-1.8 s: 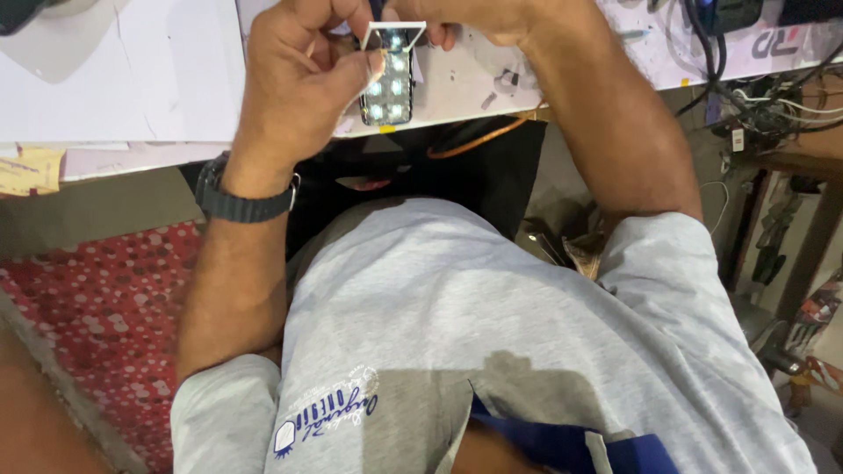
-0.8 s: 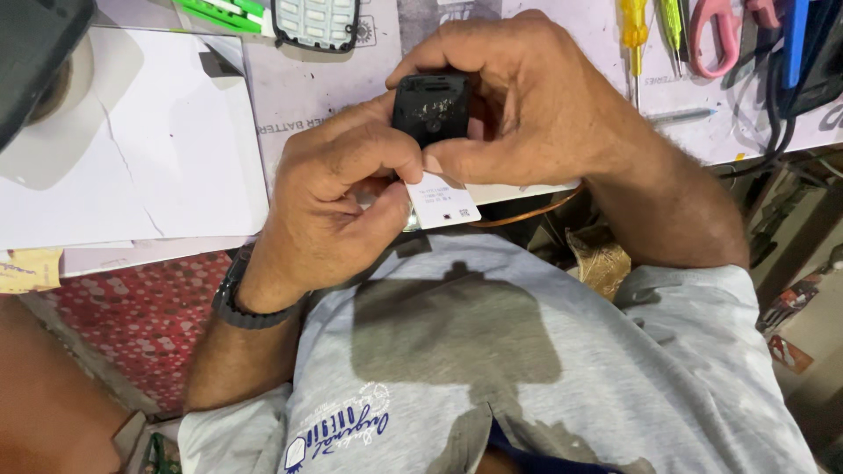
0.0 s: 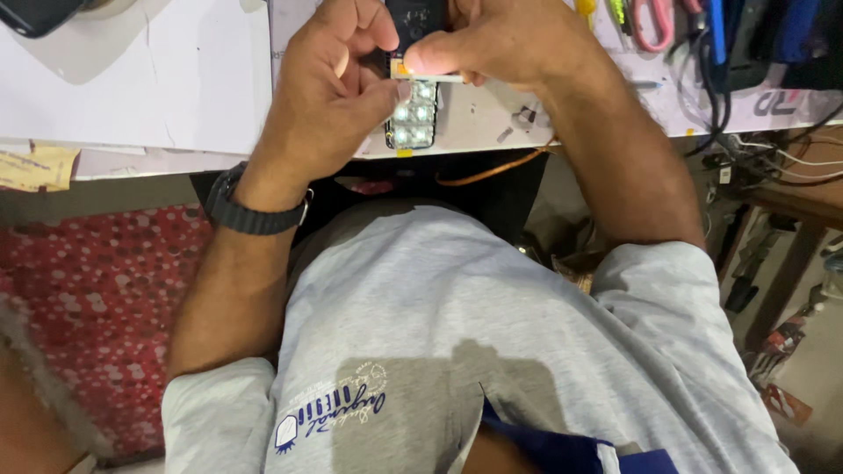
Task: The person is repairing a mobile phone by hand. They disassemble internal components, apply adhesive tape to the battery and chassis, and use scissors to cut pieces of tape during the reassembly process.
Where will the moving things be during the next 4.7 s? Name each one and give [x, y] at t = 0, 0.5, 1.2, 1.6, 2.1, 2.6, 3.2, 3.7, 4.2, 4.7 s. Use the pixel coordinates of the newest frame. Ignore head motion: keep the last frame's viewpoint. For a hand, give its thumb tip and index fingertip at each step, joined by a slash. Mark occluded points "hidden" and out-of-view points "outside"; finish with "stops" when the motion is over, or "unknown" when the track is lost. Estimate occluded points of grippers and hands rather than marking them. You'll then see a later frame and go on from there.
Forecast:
opened keypad mobile phone: [415, 72] [405, 71] [401, 78] [402, 77] [401, 77] [399, 78] [397, 87] [399, 86] [392, 83] [398, 77]
left hand: [403, 86]/[389, 46] [393, 68]/[379, 28] [390, 70]/[397, 40] [389, 74]/[396, 37] [388, 75]/[390, 35] [384, 76]/[385, 39] [378, 79]/[372, 72] [384, 76]/[361, 90] [382, 72]/[384, 56] [383, 73]/[381, 39]
right hand: [412, 62]/[437, 59] [410, 32]/[420, 33] [403, 20]/[411, 31] [394, 19]/[413, 40] [399, 20]/[415, 38] [400, 12]/[417, 39] unknown

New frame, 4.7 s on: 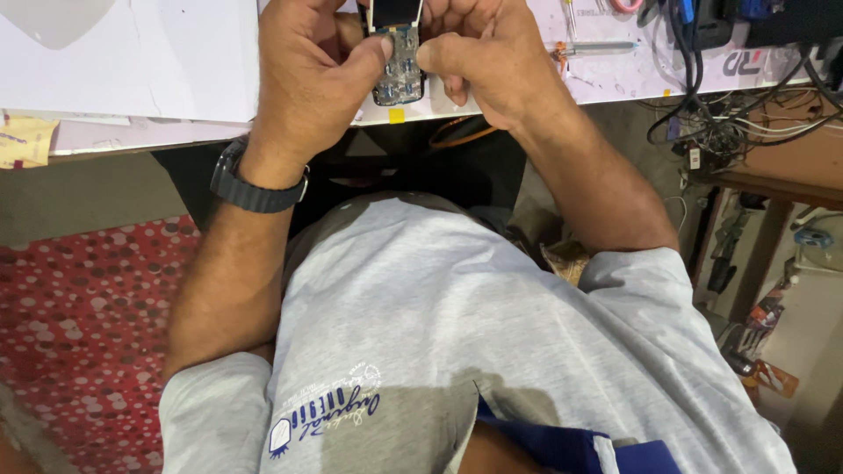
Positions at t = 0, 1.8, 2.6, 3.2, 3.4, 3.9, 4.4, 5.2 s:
left hand: [383, 40]/[380, 4] [382, 47]/[384, 36] [381, 50]/outside [385, 46]/[373, 1] [383, 44]/outside [385, 45]/outside stops
right hand: [423, 52]/[422, 37] outside [394, 27]/[399, 18] [394, 15]/[415, 15] [392, 14]/[412, 15] [389, 18]/[414, 16] [388, 17]/[401, 4] [387, 24]/[407, 23]

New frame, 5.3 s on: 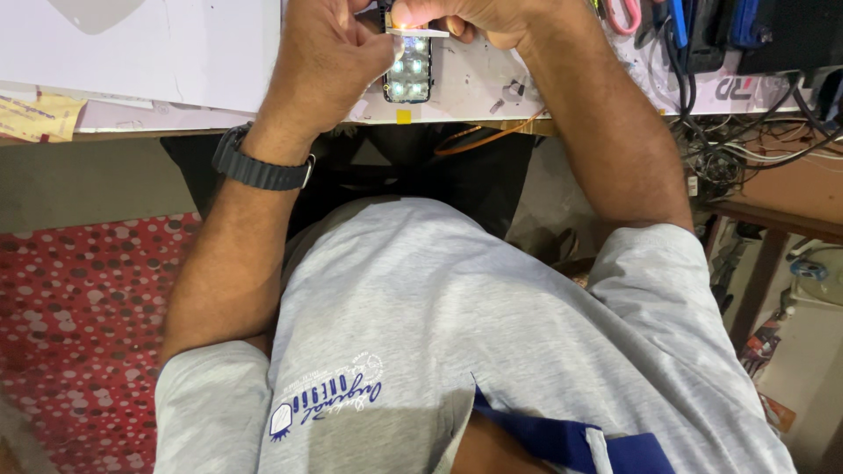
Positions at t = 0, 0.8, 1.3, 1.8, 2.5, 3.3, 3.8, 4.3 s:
opened keypad mobile phone: [408, 47] [411, 50] [409, 28] [413, 30] [408, 41] stops
left hand: [395, 42]/outside [388, 43]/outside [396, 41]/[384, 1] [413, 40]/[396, 5] [389, 40]/outside [394, 33]/outside [397, 23]/[400, 21] [391, 24]/[379, 36]
right hand: [401, 19]/[421, 21] [405, 12]/[422, 16] [423, 8]/[430, 14] [424, 25]/[426, 16] [421, 16]/[428, 11] [422, 18]/[430, 18] outside/[442, 19] unknown

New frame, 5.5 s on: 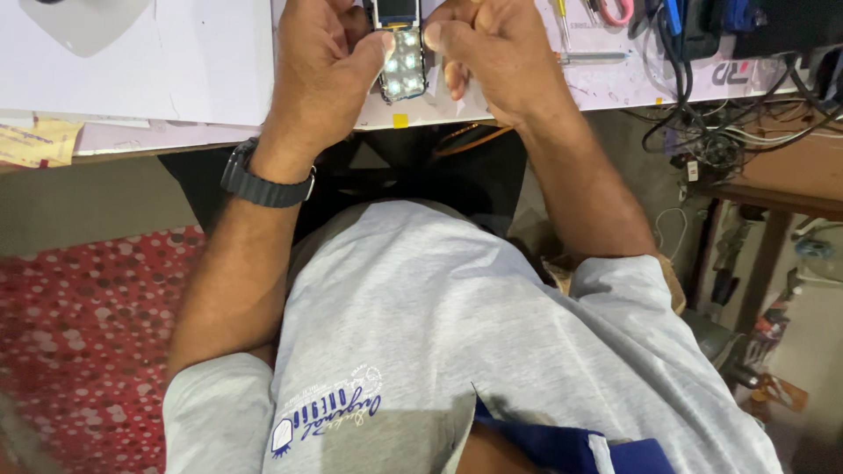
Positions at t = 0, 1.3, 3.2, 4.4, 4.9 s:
opened keypad mobile phone: [400, 42] [453, 15] outside [400, 80] [400, 80]
left hand: [390, 34]/[379, 2] [384, 4]/outside [427, 31]/outside [207, 43]/[186, 78] [164, 46]/outside
right hand: [435, 31]/[445, 47] [424, 61]/[429, 4] outside unknown

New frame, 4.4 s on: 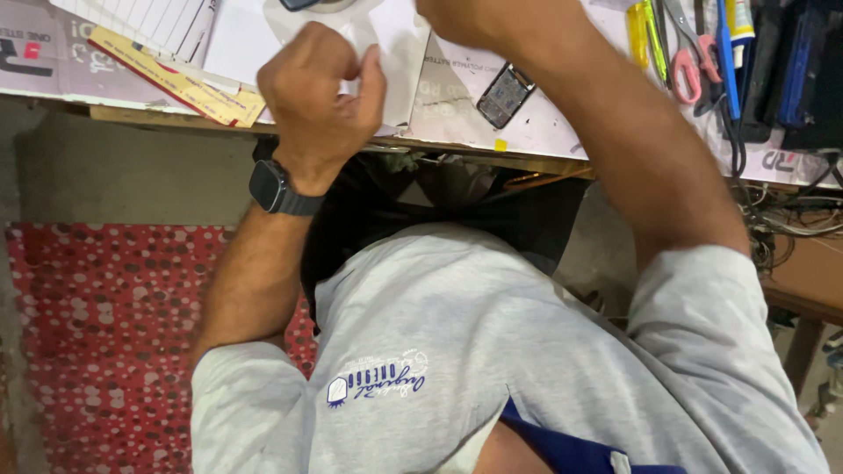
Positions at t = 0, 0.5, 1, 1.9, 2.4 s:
roll of clear adhesive tape: [329, 4] [346, 14] outside [493, 28] [494, 29]
left hand: [373, 51]/[352, 71] [334, 49]/[324, 4] [354, 41]/[368, 17] [458, 60]/[453, 11] [455, 51]/[444, 52]

